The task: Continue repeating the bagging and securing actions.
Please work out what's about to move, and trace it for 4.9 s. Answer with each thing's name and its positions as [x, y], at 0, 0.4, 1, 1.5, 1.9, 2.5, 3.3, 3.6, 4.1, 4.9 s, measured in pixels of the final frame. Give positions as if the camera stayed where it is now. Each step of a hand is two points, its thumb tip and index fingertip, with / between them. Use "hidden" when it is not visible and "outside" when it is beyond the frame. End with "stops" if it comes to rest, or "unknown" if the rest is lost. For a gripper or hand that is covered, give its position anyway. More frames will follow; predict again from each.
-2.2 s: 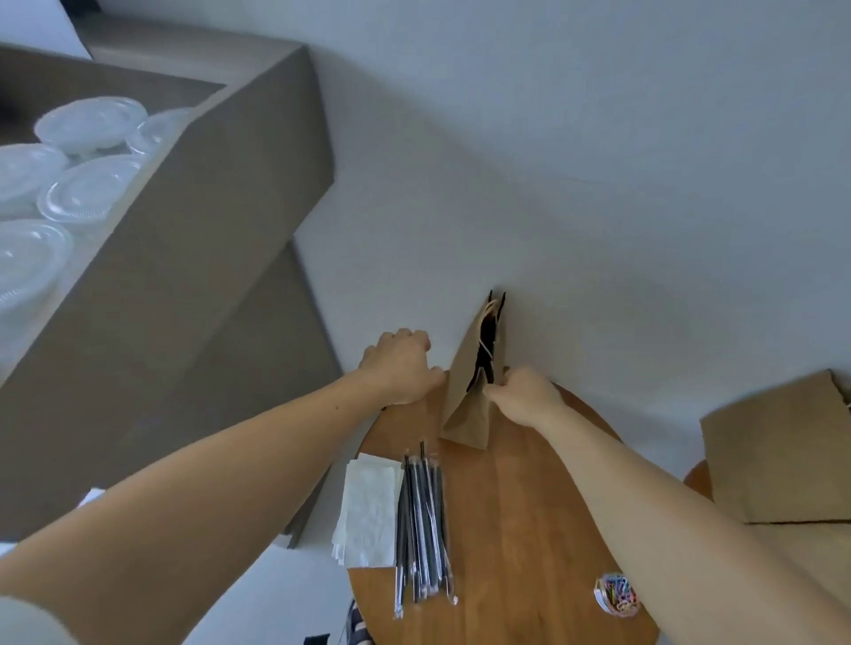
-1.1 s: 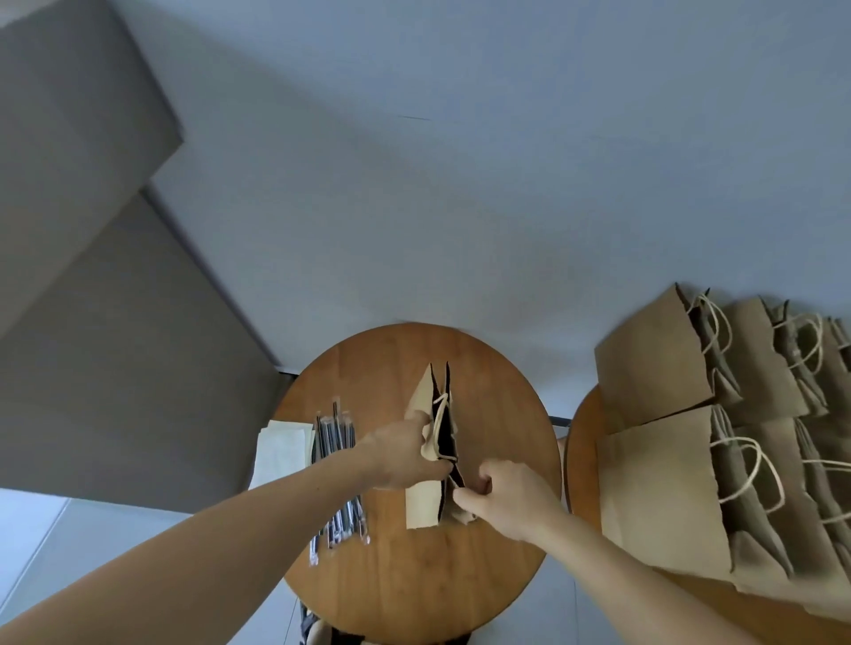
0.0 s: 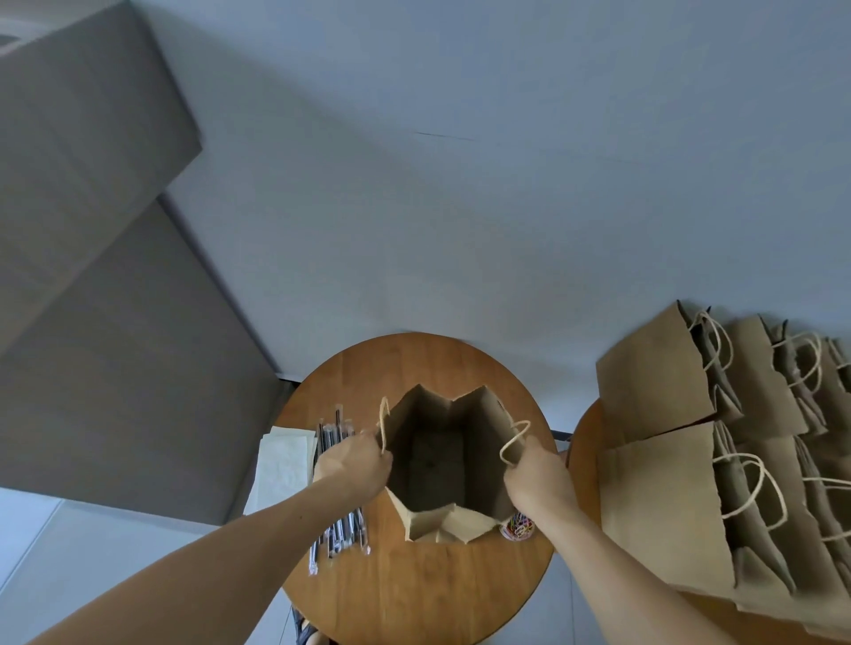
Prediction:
brown paper bag: [447, 463] [426, 469] [426, 469] [426, 469] [426, 469] [426, 469] [426, 469] [426, 469] [426, 469] [440, 480]
clear lidded plastic cup: hidden hidden outside outside outside outside outside [357, 271] [474, 365] [453, 399]
left hand: [382, 442]/[377, 445] [427, 480]/[404, 423] [217, 267]/[198, 197] outside outside outside outside [271, 246]/[269, 187] [415, 444]/[409, 394] [397, 455]/[396, 475]
right hand: [510, 460]/[512, 453] [466, 480]/[487, 429] [326, 279]/[326, 240] outside outside outside outside [322, 285]/[339, 157] [456, 374]/[481, 296] [442, 422]/[452, 338]

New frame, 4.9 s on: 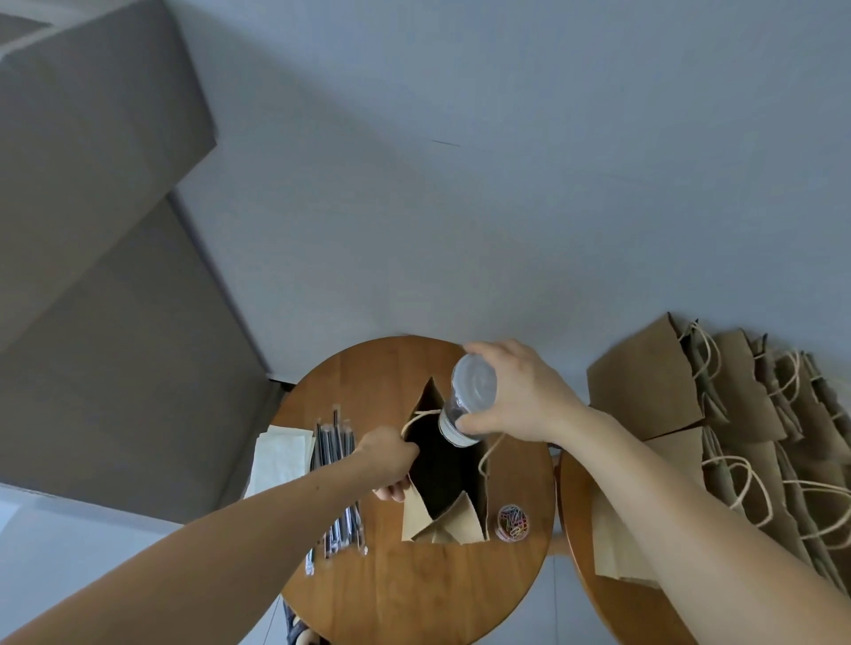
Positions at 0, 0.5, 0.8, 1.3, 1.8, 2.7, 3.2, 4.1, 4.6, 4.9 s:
brown paper bag: [445, 479] [452, 467] [459, 460] [461, 458] [460, 461] [448, 472] stops
clear lidded plastic cup: [467, 399] [447, 460] [427, 465] stops
white paper napkin: [281, 460] [281, 460] [281, 460] [281, 460] [281, 460] [281, 460] [276, 471] [276, 465] [291, 448] [297, 442]
left hand: [404, 454]/[402, 474] [400, 457]/[399, 476] [398, 457]/[397, 470] [406, 450]/[402, 451] [409, 450]/[400, 453] [263, 409]/[269, 410] [251, 438]/[257, 434] [264, 439]/[266, 453] [284, 438]/[288, 439] [287, 434]/[290, 433]
right hand: [457, 421]/[465, 340] [436, 486]/[441, 422] [426, 483]/[433, 431] [424, 482]/[425, 445] [429, 460]/[434, 446] [302, 460]/[310, 459] [302, 498]/[307, 494] [286, 466]/[293, 462] [345, 479]/[353, 481] [348, 486]/[347, 492]

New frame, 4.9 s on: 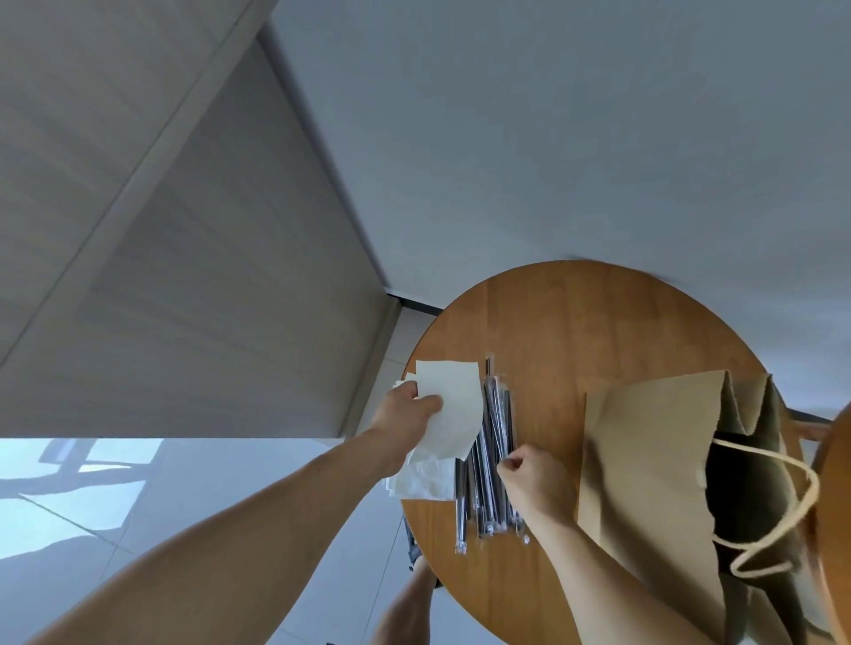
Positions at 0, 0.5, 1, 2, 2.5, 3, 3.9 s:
brown paper bag: [691, 503] [691, 503] [691, 503] [691, 503] [685, 493] [698, 520] [697, 510]
white paper napkin: [448, 410] [503, 372] [525, 383] outside outside [771, 456] [667, 460]
wrapped black straw: [512, 459] [494, 382] [534, 400] [820, 386] [843, 324] [749, 457] [677, 500]
left hand: [436, 399]/[437, 393] [489, 366]/[493, 371] [544, 366]/[544, 367] [686, 342]/[678, 342] [689, 478]/[665, 473] [631, 462]/[628, 473] [649, 473]/[642, 462]
right hand: [506, 460]/[504, 467] [497, 420]/[499, 424] [527, 405]/[535, 387] [800, 371]/[799, 352] [829, 320]/[824, 339] [744, 476]/[764, 463] [661, 458]/[661, 465]

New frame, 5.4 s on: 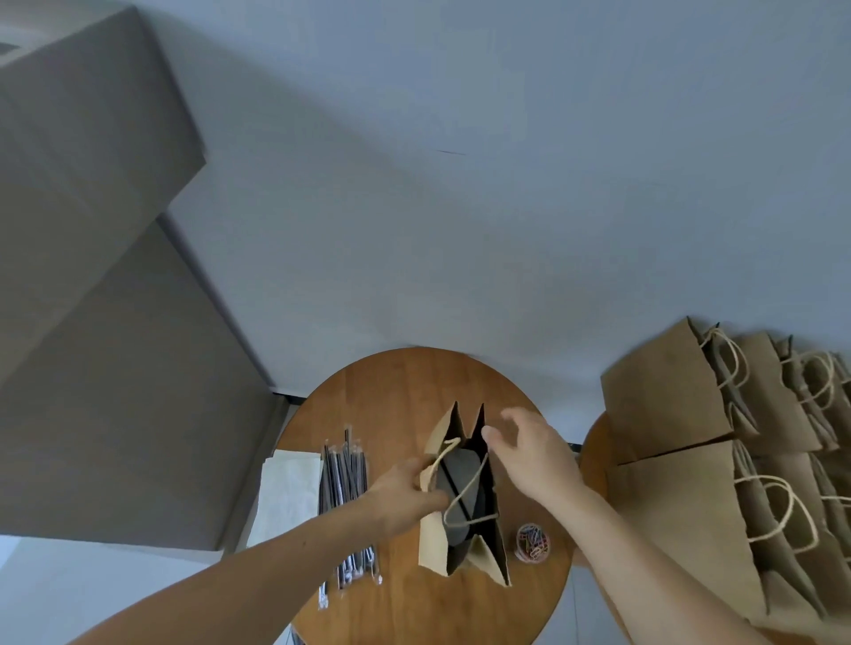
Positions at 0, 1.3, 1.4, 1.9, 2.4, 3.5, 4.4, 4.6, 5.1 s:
brown paper bag: [463, 499] [485, 470] [483, 468] [495, 463] [506, 464] [476, 464] stops
left hand: [449, 499]/[441, 460] [461, 431]/[447, 446] [460, 431]/[456, 440] [463, 424]/[469, 425] [461, 430]/[467, 428] [463, 422]/[464, 422] stops
right hand: [485, 425]/[498, 412] [501, 424]/[507, 426] [502, 425]/[509, 428] [550, 517]/[549, 525] [533, 538]/[538, 547] [484, 424]/[481, 417] [484, 424]/[484, 421] [484, 415]/[481, 406] [478, 415]/[470, 409]

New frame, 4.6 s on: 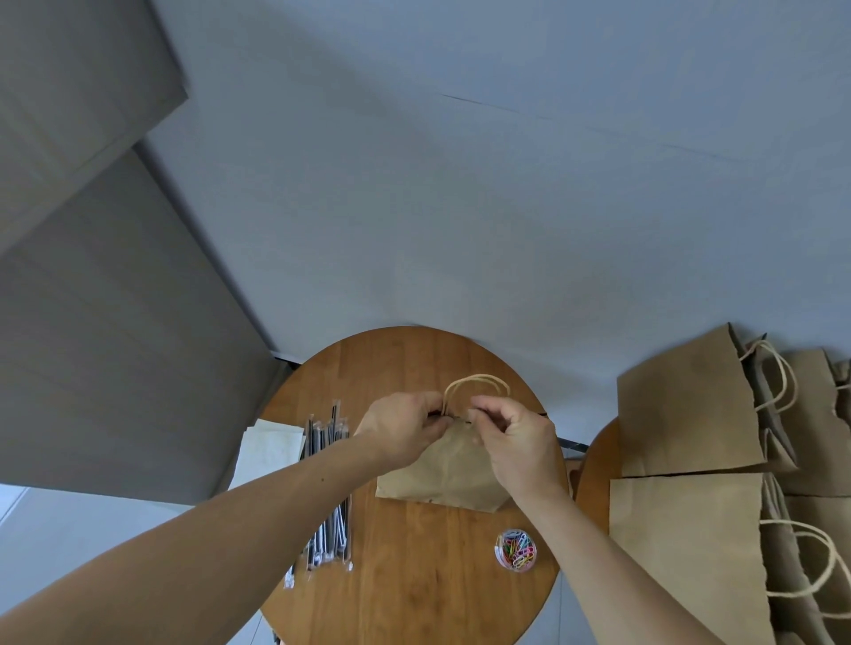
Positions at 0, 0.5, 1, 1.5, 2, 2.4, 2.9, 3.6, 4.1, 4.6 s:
brown paper bag: [448, 465] [449, 466] [448, 467] [441, 466] [446, 454] [443, 442] [383, 334] outside outside outside
small paper clip: [465, 419] [457, 420] [451, 423] [456, 429] [454, 431] [449, 430] [208, 352] hidden hidden hidden
left hand: [447, 416]/[452, 414] [449, 415]/[453, 421] [444, 415]/[436, 428] [444, 417]/[447, 422] [382, 446]/[388, 448] [371, 439]/[383, 440] [146, 352]/[160, 377] unknown
right hand: [473, 413]/[471, 402] [467, 411]/[459, 404] [458, 420]/[455, 412] [458, 429]/[460, 411] [511, 446]/[522, 409] [523, 427]/[522, 427] [457, 300]/[459, 305] unknown

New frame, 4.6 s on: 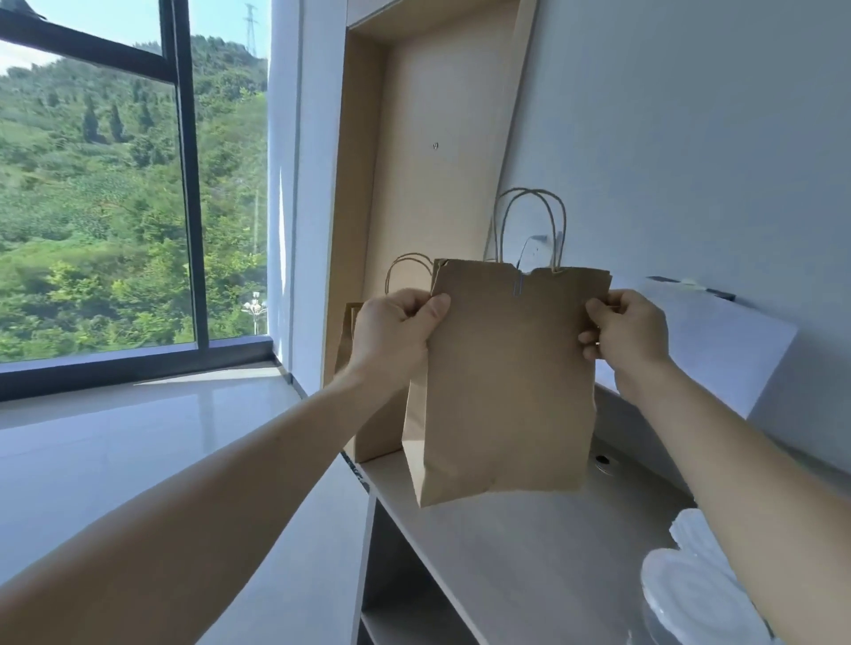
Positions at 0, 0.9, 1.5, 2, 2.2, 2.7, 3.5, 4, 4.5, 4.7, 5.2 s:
brown paper bag: [505, 379] [513, 399] [520, 395] [532, 375] [532, 375] [532, 375] hidden hidden hidden hidden hidden
small paper clip: [519, 282] [519, 311] [523, 313] [519, 318] [519, 318] hidden hidden hidden hidden hidden hidden
left hand: [444, 295]/[449, 310] [484, 336]/[479, 350] [498, 337]/[489, 313] [563, 416]/[557, 388] [655, 477]/[646, 441] unknown
right hand: [594, 301]/[592, 301] [554, 319]/[545, 322] [556, 331]/[568, 325] [614, 418]/[631, 405] [733, 507]/[756, 484] unknown

